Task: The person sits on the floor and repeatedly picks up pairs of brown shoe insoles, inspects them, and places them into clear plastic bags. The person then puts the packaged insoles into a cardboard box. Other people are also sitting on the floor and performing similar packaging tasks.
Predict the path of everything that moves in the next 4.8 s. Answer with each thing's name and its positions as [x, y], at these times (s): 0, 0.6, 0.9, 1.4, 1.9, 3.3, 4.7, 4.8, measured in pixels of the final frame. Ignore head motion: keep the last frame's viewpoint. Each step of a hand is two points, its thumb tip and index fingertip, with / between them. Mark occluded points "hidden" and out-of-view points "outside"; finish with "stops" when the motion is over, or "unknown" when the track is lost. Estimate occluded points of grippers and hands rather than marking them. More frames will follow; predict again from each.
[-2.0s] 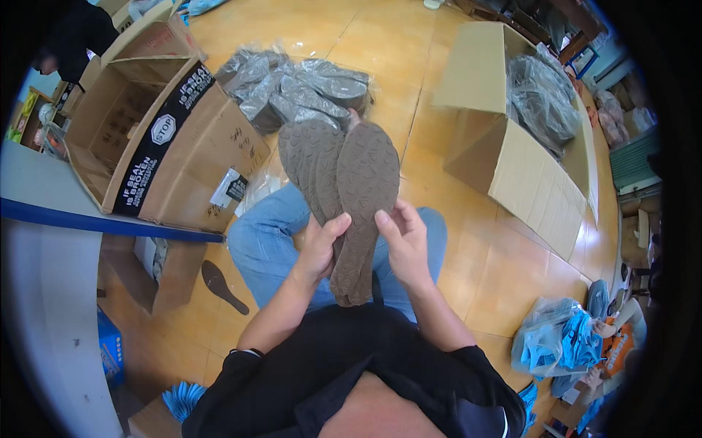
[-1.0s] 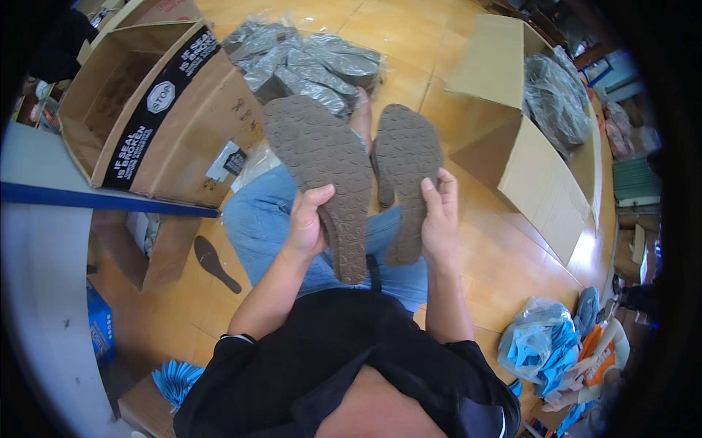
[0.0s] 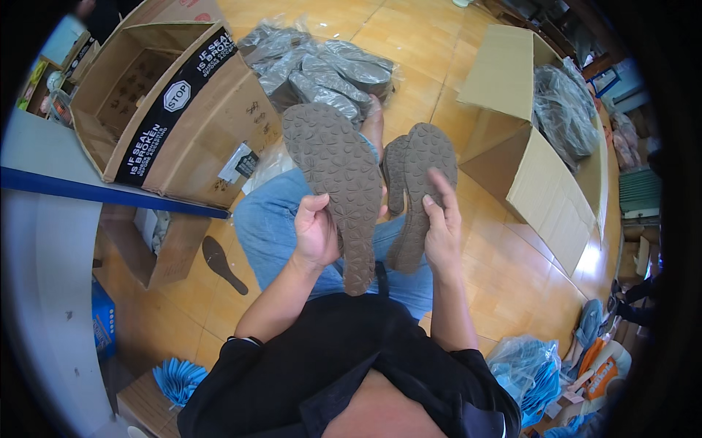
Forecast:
stack of brown insoles: [343, 186] [350, 184] [375, 189] [380, 186] [374, 179] [413, 202] [367, 135] [370, 137]
left hand: [325, 191]/[357, 165] [336, 188]/[366, 164] [353, 187]/[364, 167] [361, 189]/[371, 168] [356, 187]/[371, 172] [315, 155]/[303, 133] [365, 149]/[381, 111] [359, 155]/[374, 111]
right hand: [428, 198]/[432, 170] [434, 194]/[450, 166] [390, 214]/[396, 189] [399, 211]/[422, 177] [419, 206]/[426, 184] [429, 214]/[428, 213] [447, 186]/[416, 170] [446, 179]/[425, 169]

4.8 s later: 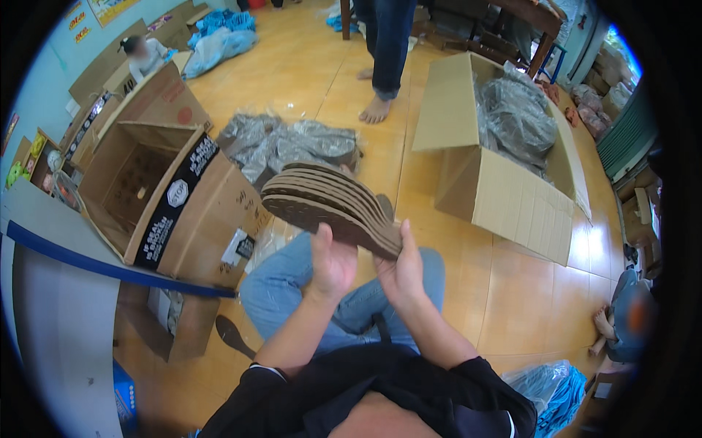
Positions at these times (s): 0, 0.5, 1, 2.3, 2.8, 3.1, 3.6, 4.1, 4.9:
stack of brown insoles: [331, 208] [342, 238] [323, 234] [449, 293] [451, 279] stops
stack of brown insoles: [385, 207] [385, 207] [385, 207] [374, 234] [388, 227] [374, 218] [300, 256] [314, 254] [341, 256]
left hand: [321, 225]/[332, 186] [267, 212]/[285, 196] [350, 238]/[313, 203] [376, 233]/[364, 236] [395, 228]/[373, 228] [374, 222]/[368, 210] [297, 287]/[304, 250] [316, 278]/[321, 255] [331, 272]/[342, 256]
right hand: [409, 224]/[390, 221] [419, 221]/[411, 211] [371, 253]/[396, 216] [450, 295]/[462, 298] [457, 273]/[473, 263] [400, 243]/[420, 220] [308, 275]/[321, 229] [354, 248]/[355, 228] [366, 247]/[370, 246]

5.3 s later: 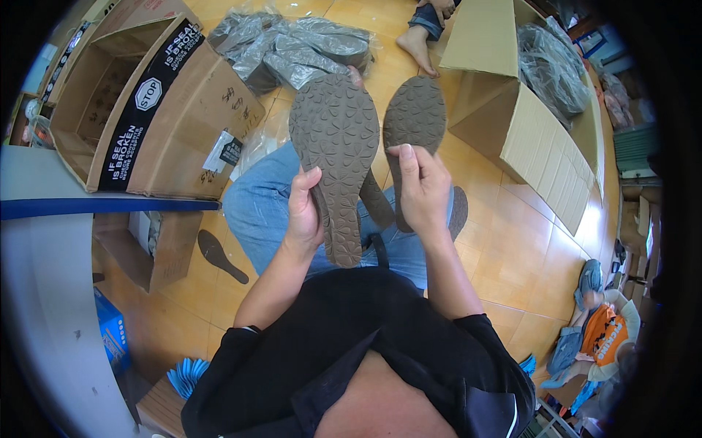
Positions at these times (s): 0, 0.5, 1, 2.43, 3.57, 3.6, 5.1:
stack of brown insoles: [338, 164] [330, 154] [332, 150] [329, 146] [414, 203] [412, 203] [411, 157]
left hand: [307, 168]/[335, 151] [329, 166]/[330, 143] [308, 156]/[319, 136] [319, 158]/[332, 137] [314, 155]/[329, 132] [324, 157]/[332, 133] [369, 181]/[342, 119]
right hand: [404, 151]/[397, 156] [430, 144]/[417, 134] [425, 158]/[395, 146] [433, 165]/[397, 155] [448, 177]/[399, 162] [446, 177]/[397, 163] [456, 141]/[414, 124]

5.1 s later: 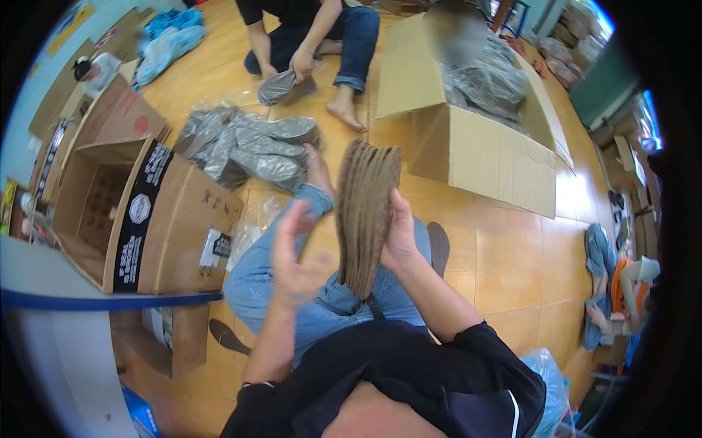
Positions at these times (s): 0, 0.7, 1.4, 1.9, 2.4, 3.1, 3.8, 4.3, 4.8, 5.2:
stack of brown insoles: [439, 246] [439, 246] [439, 246] [439, 246] [439, 246] [439, 246] [439, 265] [443, 256] [437, 259] [443, 254]
stack of brown insoles: [365, 216] [300, 215] [308, 220] [285, 225] [281, 205] [329, 216] [438, 251] [445, 250] [440, 253] [451, 249]
left hand: [327, 250]/[294, 205] [283, 248]/[283, 197] [258, 248]/[268, 192] [220, 214]/[246, 192] [234, 209]/[268, 178] [315, 231]/[338, 215] [375, 254]/[377, 247] [382, 254]/[388, 250] [269, 232]/[260, 226] [241, 246]/[234, 246]
right hand: [398, 189]/[362, 186] [373, 209]/[331, 214] [384, 202]/[362, 209] [378, 217]/[333, 222] [335, 273]/[319, 231] [326, 253]/[363, 204] [443, 245]/[451, 247] [446, 248]/[443, 250] [443, 250]/[435, 249] [458, 246]/[448, 243]

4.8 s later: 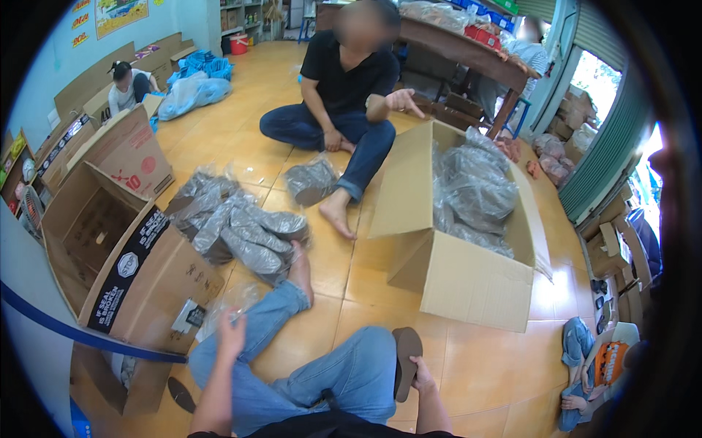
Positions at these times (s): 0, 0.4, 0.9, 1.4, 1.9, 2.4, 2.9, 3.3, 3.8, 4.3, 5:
stack of brown insoles: [403, 365] [409, 361] [432, 365] [423, 367] [425, 366] [424, 366] [425, 366] [424, 365] [425, 367] [424, 367] [428, 362]
stack of brown insoles: [407, 359] [418, 357] [436, 359] [429, 366] [432, 366] [430, 366] [431, 366] [430, 365] [431, 366] [430, 366] [430, 358]
clear plastic bag: [228, 309] [228, 305] [227, 272] [328, 336] [300, 338] [316, 339] [312, 332] [315, 330] [333, 312] [348, 309] [315, 304]
left hand: [243, 317]/[236, 309] [214, 320]/[208, 318] [224, 287]/[225, 285] [302, 323]/[314, 320] [271, 339]/[280, 337] [301, 376]/[292, 347] [278, 351]/[273, 343] [295, 359]/[282, 338] [308, 348]/[300, 319] [337, 328]/[332, 310] [289, 284]/[289, 281]
right hand: [410, 357]/[402, 355] [425, 354]/[416, 350] [424, 369]/[456, 354] [410, 369]/[441, 361] [412, 368]/[444, 359] [411, 367]/[442, 358] [411, 368]/[443, 359] [411, 368]/[443, 359] [408, 368]/[441, 358] [405, 368]/[438, 358] [432, 354]/[445, 345]

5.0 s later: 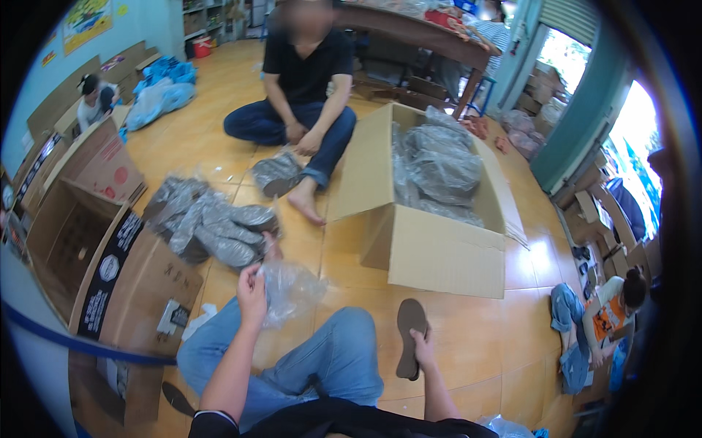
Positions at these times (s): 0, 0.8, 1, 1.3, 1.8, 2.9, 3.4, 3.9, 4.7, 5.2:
stack of brown insoles: [410, 337] [335, 352] [342, 348] [344, 337] [333, 346] [293, 294] [265, 318] [244, 313] [256, 312] [317, 323]
stack of brown insoles: [412, 334] [335, 352] [339, 350] [344, 337] [346, 340] [299, 294] [267, 316] [246, 310] [258, 309] [319, 320]
clear plastic bag: [290, 290] [329, 301] [321, 292] [299, 303] [298, 297] [290, 287] [266, 320] [242, 312] [262, 312] [317, 323]
left hand: [262, 272]/[262, 269] [308, 296]/[315, 301] [305, 301]/[307, 306] [306, 302]/[305, 304] [303, 340]/[301, 336] [259, 357]/[260, 347] [240, 311]/[261, 296] [220, 311]/[245, 291] [241, 304]/[261, 293] [309, 352]/[303, 334]
right hand: [413, 330]/[426, 320] [345, 362]/[344, 317] [341, 355]/[361, 314] [346, 335]/[362, 307] [353, 315]/[327, 324] [313, 291]/[289, 288] [251, 311]/[269, 284] [273, 334]/[284, 304] [293, 314]/[309, 284] [331, 302]/[320, 296]

